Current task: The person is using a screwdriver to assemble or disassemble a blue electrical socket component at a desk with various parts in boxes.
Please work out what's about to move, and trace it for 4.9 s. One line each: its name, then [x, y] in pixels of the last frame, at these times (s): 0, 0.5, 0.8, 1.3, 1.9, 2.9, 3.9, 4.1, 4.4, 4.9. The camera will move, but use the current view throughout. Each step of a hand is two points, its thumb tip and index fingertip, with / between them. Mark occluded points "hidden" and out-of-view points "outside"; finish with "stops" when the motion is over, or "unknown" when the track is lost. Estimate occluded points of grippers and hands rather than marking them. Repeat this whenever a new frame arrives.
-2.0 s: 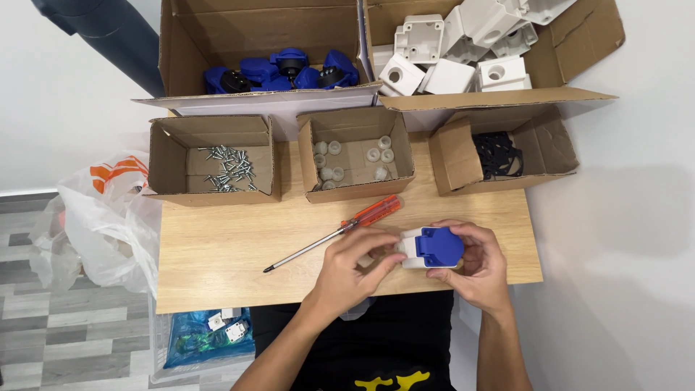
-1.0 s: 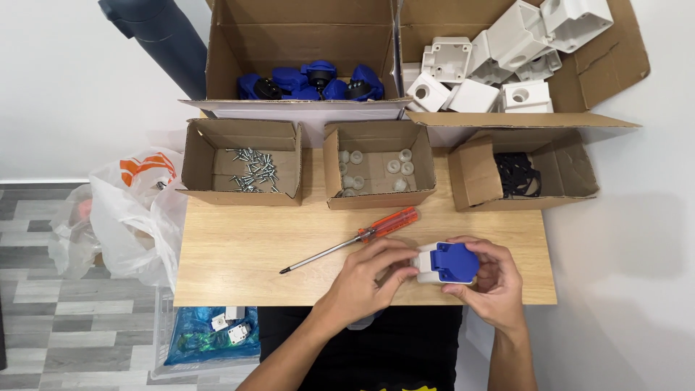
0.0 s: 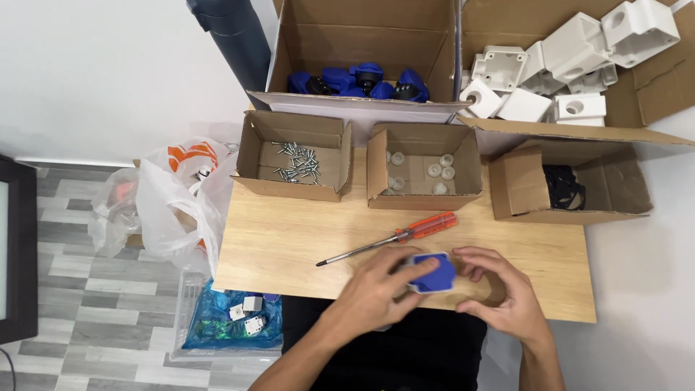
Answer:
blue and white electrical socket: [431, 273] [394, 270] [393, 270] [393, 270] [393, 270] [393, 270] [393, 270] [393, 270] [393, 270] [402, 267]
orange-handled screwdriver: [397, 237] [401, 237] [400, 234] [396, 236] [401, 233] [416, 235] [454, 314] [457, 324] [473, 336] [531, 325]
small silver screw: hidden hidden hidden hidden hidden hidden [346, 280] [348, 296] [353, 311] [413, 289]
left hand: [428, 294]/[433, 264] [399, 301]/[384, 254] [336, 220]/[337, 202] [314, 174]/[314, 160] [309, 175]/[317, 171] [313, 160]/[322, 161] [351, 287]/[342, 281] [350, 299]/[346, 299] [355, 313]/[351, 312] [399, 287]/[414, 244]
right hand: [457, 308]/[462, 259] [424, 258]/[428, 236] [425, 252]/[422, 231] [424, 254]/[427, 228] [430, 252]/[428, 233] [442, 252]/[444, 234] [486, 343]/[498, 321] [492, 347]/[503, 331] [520, 364]/[537, 342] [607, 370]/[626, 335]

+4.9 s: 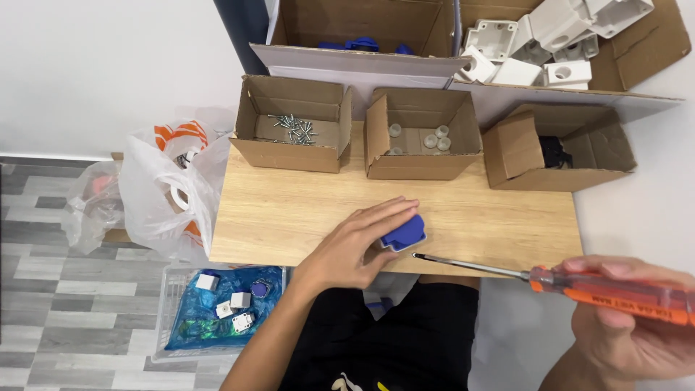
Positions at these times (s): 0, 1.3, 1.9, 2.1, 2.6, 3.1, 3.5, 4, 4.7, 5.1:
orange-handled screwdriver: [532, 278] [469, 217] [463, 226] [462, 223] [464, 223] [461, 221] [462, 220] [459, 219] stops
small silver screw: [414, 255] [411, 235] stops
left hand: [400, 254]/[415, 209] [419, 251]/[418, 202] stops
right hand: [607, 310]/[621, 279] [491, 225]/[554, 168] [478, 230]/[532, 180] [487, 231]/[512, 174] [460, 232]/[518, 178] [461, 226]/[518, 176] [473, 229]/[518, 174] [464, 230]/[511, 175] [487, 210]/[510, 152] [470, 213]/[504, 159]

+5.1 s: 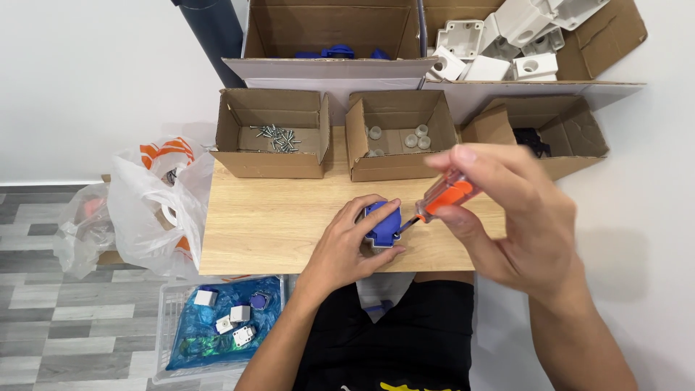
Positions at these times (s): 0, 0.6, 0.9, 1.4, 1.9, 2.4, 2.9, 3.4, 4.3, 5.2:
orange-handled screwdriver: [425, 212] [426, 210] [424, 217] [422, 222] [423, 219] [423, 212] [420, 220] [437, 208] [511, 190] [402, 324]
left hand: [403, 251]/[398, 202] [404, 251]/[399, 201] [404, 251]/[398, 202] [403, 251]/[398, 202] [404, 251]/[398, 202] [405, 252]/[398, 203] [402, 253]/[398, 208] [401, 254]/[398, 210] [273, 151]/[289, 151] [274, 140]/[292, 144]
right hand: [437, 209]/[459, 155] [450, 203]/[464, 147] [420, 227]/[459, 172] [425, 228]/[455, 177] [419, 226]/[459, 172] [424, 212]/[451, 169] [434, 224]/[446, 173] [447, 204]/[497, 140] [525, 214]/[507, 198] [420, 321]/[408, 312]

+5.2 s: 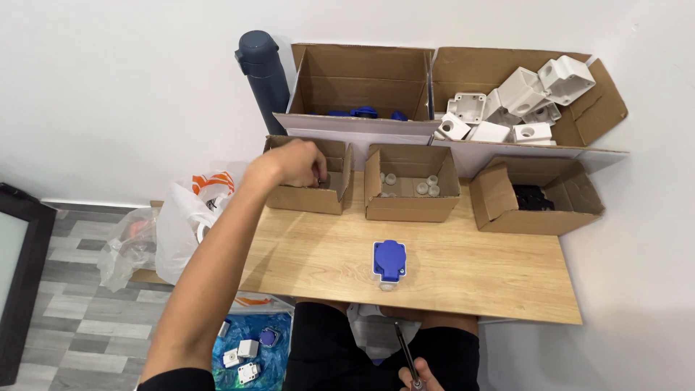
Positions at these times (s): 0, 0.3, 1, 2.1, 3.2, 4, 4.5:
blue and white electrical socket: [389, 262] [389, 262] [389, 262] [389, 262] [389, 262] [394, 262] [396, 280]
orange-handled screwdriver: [412, 371] [419, 366] [427, 366] [432, 335] [444, 360] [531, 326] [524, 290]
small silver screw: hidden hidden [359, 303] [356, 287] [359, 294] [443, 330] [428, 297]
left hand: [308, 178]/[322, 183] [323, 187]/[331, 185] [358, 299]/[356, 294] [357, 288]/[356, 284] [358, 288]/[356, 287] [391, 281]/[413, 260] [421, 296]/[414, 261]
right hand: [430, 371]/[417, 360] [440, 387]/[426, 363] [429, 382]/[435, 363] [435, 347]/[433, 335] [464, 376]/[473, 368] [590, 342]/[659, 319] [600, 306]/[678, 267]

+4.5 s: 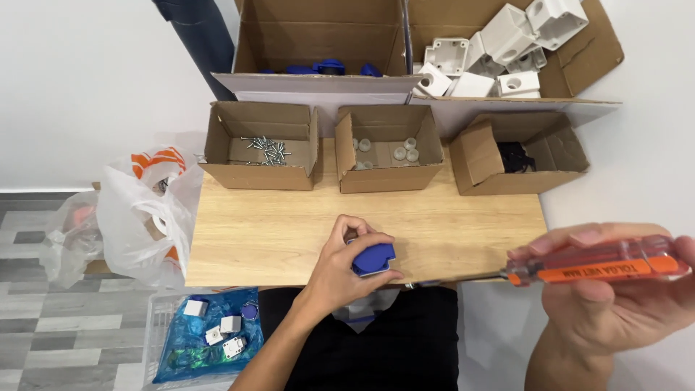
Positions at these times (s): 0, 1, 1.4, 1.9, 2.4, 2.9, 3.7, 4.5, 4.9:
orange-handled screwdriver: [513, 273] [417, 247] [414, 245] [413, 241] [415, 246] [416, 246] [412, 253] stops
small silver screw: [409, 286] [384, 260] stops
right hand: [592, 285]/[686, 248] [462, 258]/[494, 212] [454, 256]/[463, 194] [447, 243]/[464, 184] [441, 253]/[463, 195] [452, 259]/[461, 200] [424, 271]/[454, 226] [436, 262]/[448, 201] [413, 274]/[442, 217]

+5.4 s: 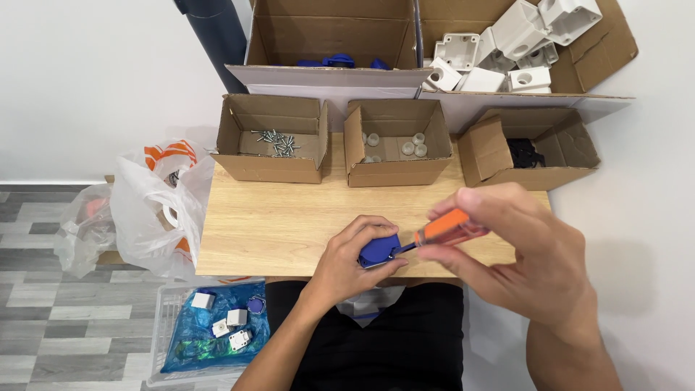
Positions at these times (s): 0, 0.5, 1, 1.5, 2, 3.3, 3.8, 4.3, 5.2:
orange-handled screwdriver: [421, 238] [419, 249] [419, 245] [410, 242] [421, 234] hidden hidden [648, 98] [448, 55]
left hand: [407, 264]/[397, 231] [407, 264]/[397, 232] [407, 265]/[398, 232] [407, 264]/[398, 232] [408, 258]/[394, 230] [339, 170]/[334, 141] [290, 172]/[289, 163] [275, 147]/[297, 155] outside
right hand: [424, 250]/[463, 198] [441, 255]/[451, 223] [449, 256]/[446, 215] [430, 255]/[427, 212] [419, 228]/[451, 198] unknown

